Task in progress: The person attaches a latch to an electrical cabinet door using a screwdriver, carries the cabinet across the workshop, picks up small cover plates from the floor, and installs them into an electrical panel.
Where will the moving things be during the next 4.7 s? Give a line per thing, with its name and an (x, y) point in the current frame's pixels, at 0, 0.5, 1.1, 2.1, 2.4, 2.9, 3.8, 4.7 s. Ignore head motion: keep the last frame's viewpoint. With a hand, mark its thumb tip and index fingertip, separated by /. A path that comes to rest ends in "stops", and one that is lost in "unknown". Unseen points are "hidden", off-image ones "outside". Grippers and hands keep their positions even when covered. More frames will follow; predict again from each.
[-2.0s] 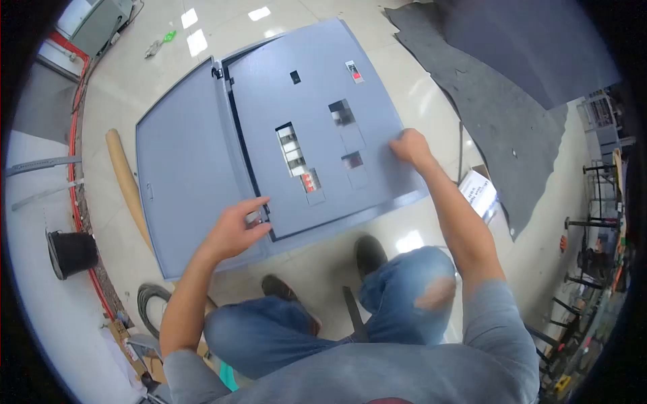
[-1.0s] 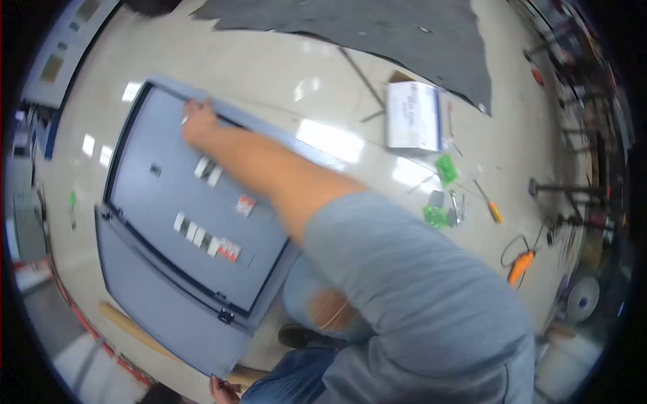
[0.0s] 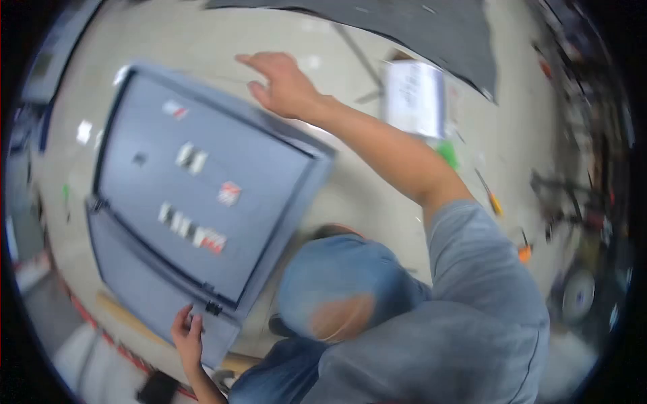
gray cabinet door: (152, 288) (152, 293) (159, 291) (172, 281) (152, 326) (138, 361) (128, 349) (121, 348)
yellow-handled screwdriver: (490, 196) (491, 196) (493, 145) (256, 141) (74, 268) (81, 372) hidden (57, 300)
small metal latch plate: hidden hidden hidden hidden hidden outside hidden (60, 342)
left hand: (198, 317)/(193, 307) (142, 277)/(132, 271) (183, 374)/(181, 374) (205, 359)/(211, 352) (192, 401)/(196, 397) outside unknown
right hand: (255, 85)/(242, 64) (485, 202)/(487, 200) (493, 146)/(492, 142) (304, 97)/(320, 99) (118, 167)/(123, 158) unknown

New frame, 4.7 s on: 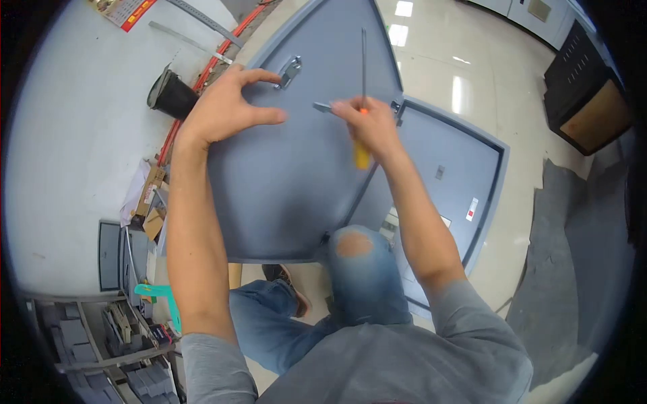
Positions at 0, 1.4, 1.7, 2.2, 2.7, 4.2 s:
gray cabinet door: (293, 157) (292, 152) (280, 154) (280, 147) (282, 148) (286, 153)
yellow-handled screwdriver: (363, 111) (347, 107) (343, 108) (380, 108) (373, 108) (389, 59)
small metal latch plate: (322, 107) (260, 104) (257, 102) (257, 93) (271, 93) (268, 97)
left hand: (278, 116)/(269, 83) (249, 97)/(241, 108) (242, 90)/(233, 105) (238, 79)/(233, 93) (254, 81)/(250, 97) (254, 86)/(252, 102)
right hand: (333, 109)/(342, 113) (337, 100)/(329, 84) (333, 100)/(325, 82) (373, 99)/(362, 78) (363, 101)/(352, 86) (353, 69)/(360, 71)

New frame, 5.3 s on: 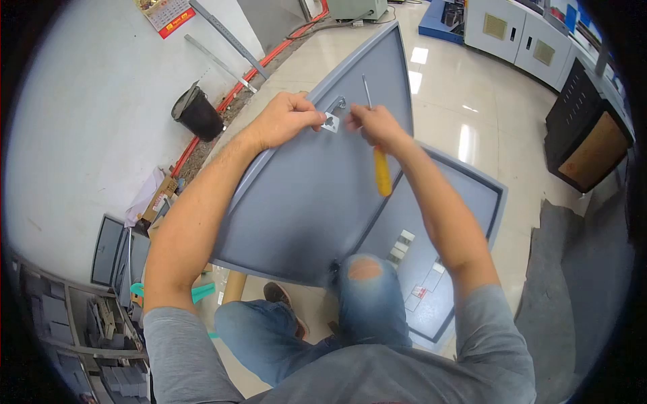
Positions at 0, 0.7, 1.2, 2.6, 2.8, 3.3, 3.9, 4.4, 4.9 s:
yellow-handled screwdriver: (377, 143) (374, 140) (373, 140) (370, 137) (370, 137) (370, 140) (372, 138) (376, 140) (379, 157)
small metal latch plate: (330, 122) (332, 122) (336, 124) (333, 122) (333, 123) (334, 122) (336, 124) (340, 122) (349, 114)
left hand: (324, 119)/(315, 130) (327, 121)/(317, 130) (328, 122)/(318, 131) (326, 121)/(315, 130) (326, 122)/(315, 130) (328, 122)/(316, 132) (328, 123)/(319, 130) (333, 122)/(323, 131) (342, 110)/(333, 117)
right hand: (351, 108)/(349, 123) (352, 103)/(350, 115) (348, 107)/(348, 118) (346, 107)/(348, 117) (347, 107)/(350, 116) (349, 105)/(348, 115) (350, 112)/(352, 112) (352, 111)/(353, 115) (365, 120)/(358, 118)

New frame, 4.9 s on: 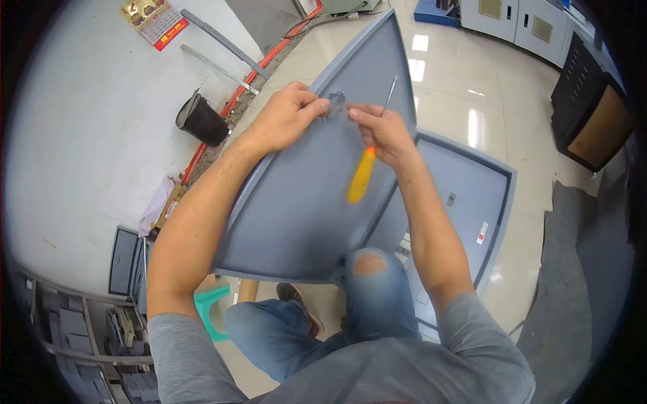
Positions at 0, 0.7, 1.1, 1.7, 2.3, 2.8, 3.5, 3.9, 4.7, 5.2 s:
gray cabinet door: (313, 177) (327, 174) (327, 174) (319, 172) (330, 179) (326, 176) (321, 175) (320, 176) stops
yellow-handled screwdriver: (372, 148) (372, 148) (369, 147) (358, 142) (377, 148) (378, 142) (366, 140) (369, 139) (367, 109) (373, 130)
small metal latch plate: (335, 108) (351, 102) (352, 100) (343, 99) (356, 104) (352, 101) (344, 101) stops
left hand: (326, 105)/(319, 113) (342, 111)/(344, 94) (342, 112)/(343, 97) (336, 110)/(333, 96) (344, 121)/(335, 111) (338, 120)/(331, 111) (333, 117)/(325, 110) (333, 117)/(325, 110) (327, 112)/(323, 104) (327, 117)/(327, 104)
right hand: (353, 113)/(347, 111) (355, 109)/(354, 113) (358, 108)/(354, 112) (347, 105)/(346, 108) (362, 113)/(359, 115) (361, 109)/(360, 108) (352, 108)/(350, 105) stops

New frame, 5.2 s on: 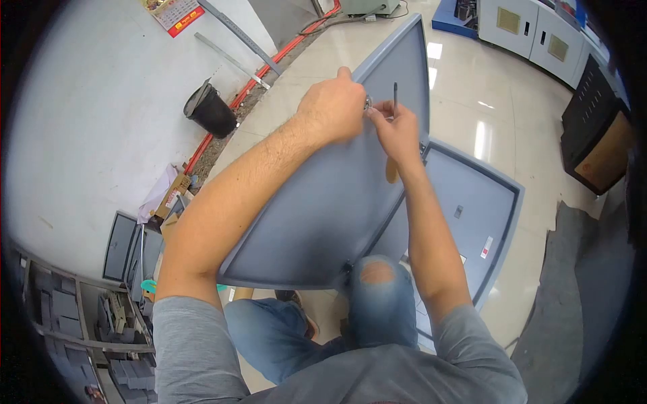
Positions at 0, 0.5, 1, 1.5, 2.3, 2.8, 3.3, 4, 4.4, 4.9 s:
gray cabinet door: (332, 182) (329, 181) (334, 176) (336, 175) (334, 176) (334, 177) (332, 179) (365, 166) (357, 163) (341, 174)
yellow-handled screwdriver: (393, 136) (392, 212) (396, 213) (425, 159) (419, 162) (419, 163) (423, 157) (449, 118) (447, 121) (443, 119)
left hand: (349, 119)/(349, 105) (347, 119)/(344, 107) (345, 121)/(349, 98) (344, 121)/(352, 61) (341, 119)/(351, 64) (340, 118)/(351, 64) (339, 118)/(350, 64) (350, 124)/(360, 62) (347, 124)/(357, 63) (341, 116)/(355, 65)
right hand: (373, 107)/(375, 111) (391, 164)/(376, 184) (380, 233)/(381, 235) (435, 185)/(441, 169) (433, 187)/(438, 169) (432, 188)/(437, 172) (439, 181)/(441, 166) (470, 124)/(482, 119) (466, 120)/(474, 131) (468, 130)/(479, 114)

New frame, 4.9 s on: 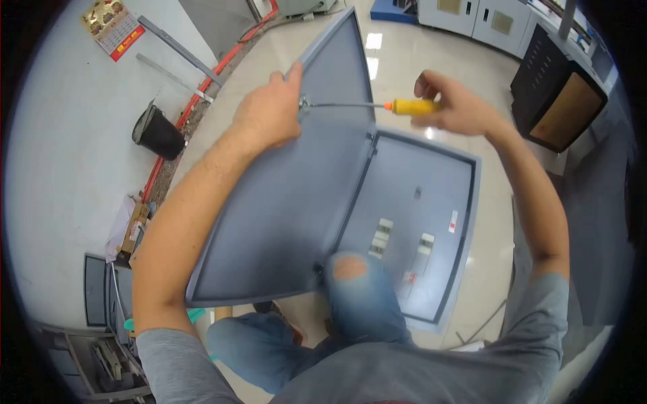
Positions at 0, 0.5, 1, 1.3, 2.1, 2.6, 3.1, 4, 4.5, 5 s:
gray cabinet door: (291, 177) (296, 189) (295, 188) (295, 188) (296, 188) (295, 187) (296, 187) (296, 187) (309, 203) (422, 258)
yellow-handled screwdriver: (387, 106) (386, 116) (386, 113) (387, 116) (387, 118) (387, 118) (387, 118) (388, 119) (425, 168) (504, 247)
small metal latch plate: (304, 105) (306, 107) (305, 105) (305, 106) (306, 106) (306, 106) (306, 105) (308, 105) (341, 118) hidden
left hand: (283, 119)/(292, 66) (297, 123)/(302, 64) (289, 122)/(295, 65) (290, 121)/(295, 65) (292, 121)/(296, 65) (292, 123)/(295, 66) (292, 121)/(296, 66) (289, 106)/(301, 64) (332, 98)/(329, 90) (373, 219)/(374, 209)
right hand: (414, 113)/(424, 95) (408, 116)/(417, 114) (408, 119)/(419, 115) (408, 121)/(416, 121) (411, 123)/(421, 124) (411, 118)/(416, 117) (409, 123)/(419, 120) (408, 127)/(412, 117) (399, 196)/(387, 191) (485, 260)/(488, 260)

